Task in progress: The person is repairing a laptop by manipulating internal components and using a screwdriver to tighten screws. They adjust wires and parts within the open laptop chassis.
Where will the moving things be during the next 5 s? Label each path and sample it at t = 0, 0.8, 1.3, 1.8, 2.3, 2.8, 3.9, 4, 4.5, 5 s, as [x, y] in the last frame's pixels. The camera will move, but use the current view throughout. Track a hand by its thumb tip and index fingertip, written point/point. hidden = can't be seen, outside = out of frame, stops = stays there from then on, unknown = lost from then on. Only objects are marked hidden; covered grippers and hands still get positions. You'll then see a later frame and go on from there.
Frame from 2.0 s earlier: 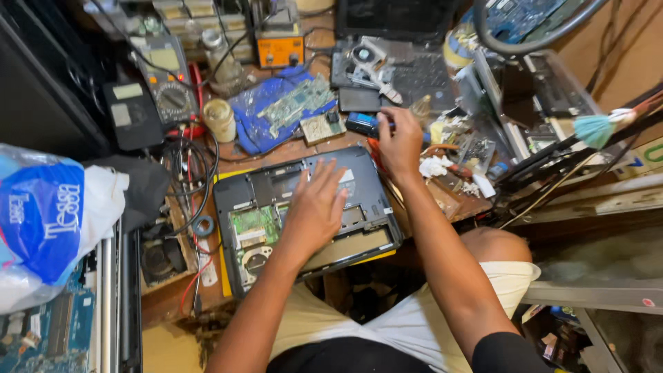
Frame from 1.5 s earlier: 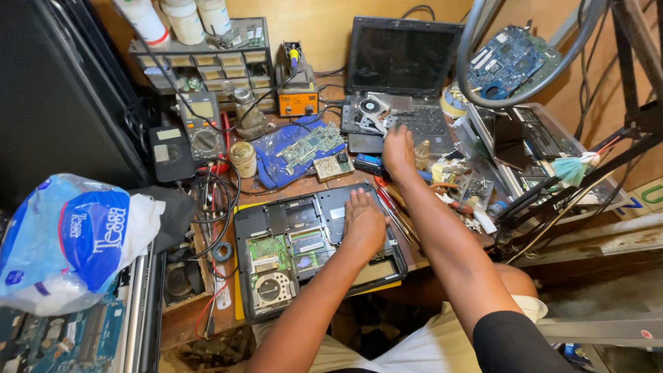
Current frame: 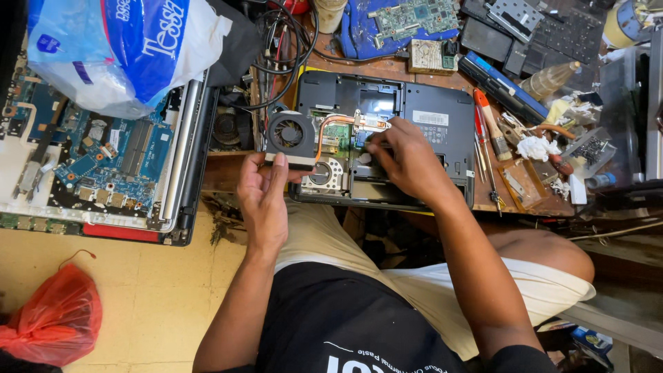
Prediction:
cooling fan with copper heat pipe: [311, 137] [347, 147] [341, 163] [341, 165] [342, 164] [343, 163] [340, 169] [338, 170] [321, 169] [321, 169]
left hand: [282, 156]/[281, 152] [314, 169]/[310, 165] [304, 173]/[299, 164] [312, 167]/[292, 145] [327, 170]/[306, 135] [344, 177]/[318, 147] [305, 148]/[303, 146] [305, 151]/[303, 145] [295, 155]/[298, 144] [279, 159]/[293, 144]
right hand: [373, 150]/[377, 149] [386, 149]/[382, 134] [380, 160]/[375, 147] [374, 159]/[374, 151] [391, 151]/[389, 139] [388, 152]/[389, 145] [414, 132]/[418, 120] [426, 118]/[455, 96] [313, 148]/[310, 144] [305, 148]/[304, 148]

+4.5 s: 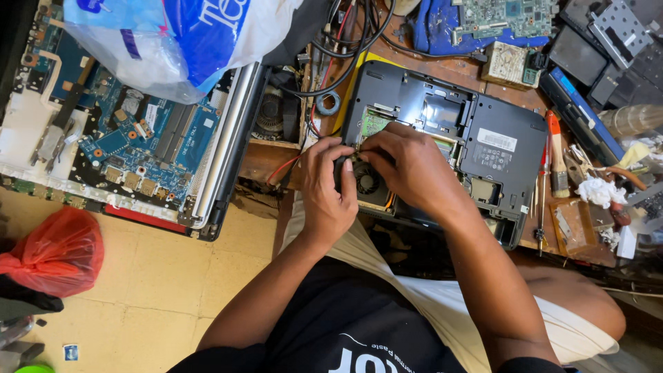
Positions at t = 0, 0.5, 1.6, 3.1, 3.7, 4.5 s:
left hand: [347, 161]/[352, 150] [329, 163]/[348, 149] [329, 165]/[349, 152] [329, 166]/[347, 153] [328, 165]/[348, 153] [334, 166]/[352, 150]

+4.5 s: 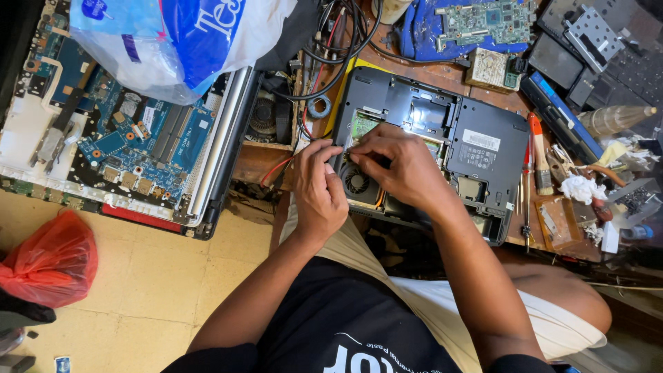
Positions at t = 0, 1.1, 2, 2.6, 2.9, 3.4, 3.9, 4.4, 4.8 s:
red-handled screwdriver: [526, 174] [526, 174] [526, 174] [602, 147] [616, 195] [555, 179] [550, 189] [556, 190] [522, 189]
left hand: [325, 166]/[342, 150] [340, 166]/[349, 152] [452, 190]/[452, 183] [450, 183]/[462, 158] [442, 183]/[454, 171] [428, 180]/[445, 176] [411, 171]/[419, 165] [414, 169]/[420, 163] [482, 196]/[484, 181]
right hand: [355, 161]/[352, 157] [427, 164]/[417, 147] [526, 211]/[538, 216] [589, 201]/[577, 199] [532, 191]/[538, 186] [505, 181]/[508, 183] [500, 181]/[502, 185] [506, 186]/[509, 192] [494, 184]/[499, 186]

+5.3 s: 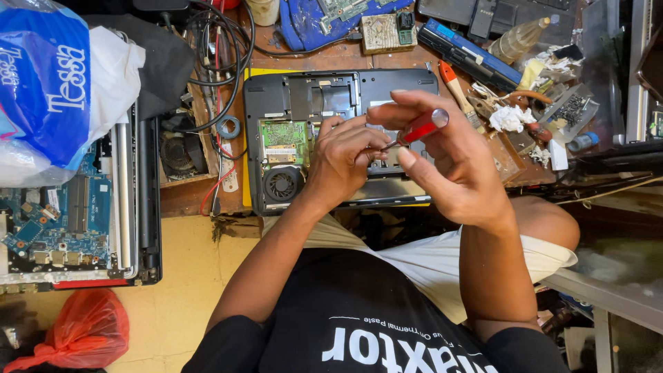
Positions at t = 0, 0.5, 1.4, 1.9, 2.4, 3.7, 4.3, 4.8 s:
red-handled screwdriver: [409, 135] [413, 126] [414, 145] [418, 131] [413, 132] [401, 128] [403, 122] [412, 123]
left hand: [381, 145]/[382, 155] [396, 152]/[392, 151] [388, 152]/[390, 159] [393, 145]/[399, 151] [388, 145]/[400, 147] [374, 151]/[393, 155] [373, 148]/[382, 160] [380, 145]/[388, 158]
right hand: [401, 156]/[398, 98] [380, 147]/[394, 95] [382, 132]/[433, 141] [385, 126]/[438, 130] [383, 130]/[434, 133] [390, 144]/[388, 87] [397, 132]/[393, 96] [400, 133]/[397, 95]

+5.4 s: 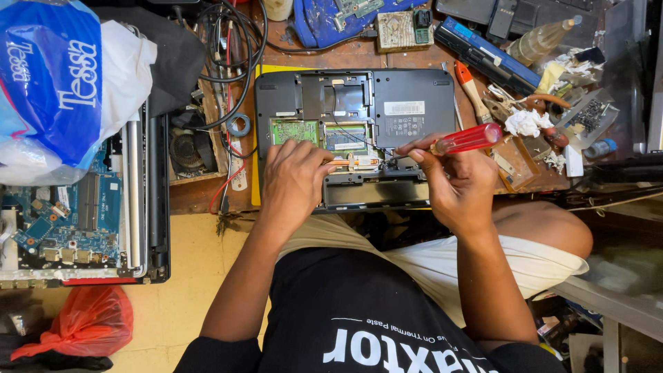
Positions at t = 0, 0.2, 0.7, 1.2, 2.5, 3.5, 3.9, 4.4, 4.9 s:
red-handled screwdriver: [440, 145] [441, 145] [486, 140] [502, 142] [454, 139] [442, 140] [441, 138] [443, 138] [429, 132]
left hand: [333, 168]/[331, 162] [345, 164]/[342, 161] [345, 157]/[341, 156] [343, 161]/[337, 163] [342, 161]/[334, 165] [319, 223]/[292, 163] [325, 221]/[296, 166] [379, 182]/[363, 154] [389, 145]/[419, 142]
right hand: [411, 147]/[415, 149] [410, 146]/[413, 150] [448, 140]/[451, 141] [465, 142]/[468, 144] [419, 140]/[424, 144] [412, 144]/[415, 134] [410, 142]/[412, 131] [404, 141]/[431, 160] [426, 143]/[424, 112]

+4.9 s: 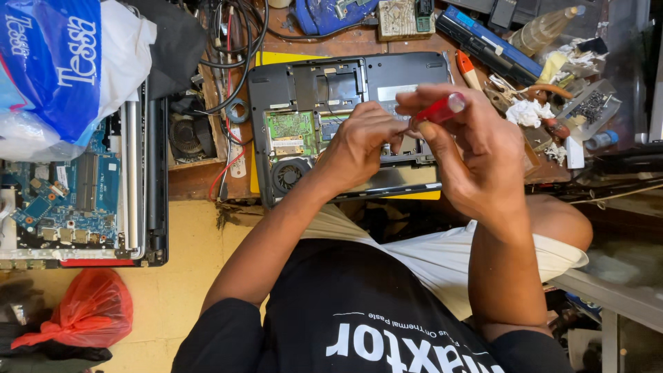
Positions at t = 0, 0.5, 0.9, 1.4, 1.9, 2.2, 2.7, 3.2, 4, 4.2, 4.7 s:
red-handled screwdriver: [427, 116] [425, 111] [429, 114] [444, 113] [390, 106] [387, 107] [367, 112] [359, 108] [368, 103] [360, 111] [354, 106]
left hand: [388, 132]/[417, 128] [385, 135]/[404, 142] [394, 137]/[393, 153] [387, 141]/[400, 125] [357, 133]/[361, 133] [358, 133]/[360, 133] [340, 130]/[356, 139] [341, 128]/[359, 134] [369, 129]/[356, 120] [353, 125]/[366, 130] [346, 123]/[363, 129]
right hand: [423, 123]/[420, 92] [418, 114]/[418, 89] [416, 125]/[414, 66] [447, 111]/[443, 106] [377, 106]/[375, 106] [373, 106]/[374, 106] [334, 129]/[344, 75] [330, 126]/[342, 88] [331, 108]/[383, 101] [323, 126]/[329, 83] [323, 121]/[329, 83]

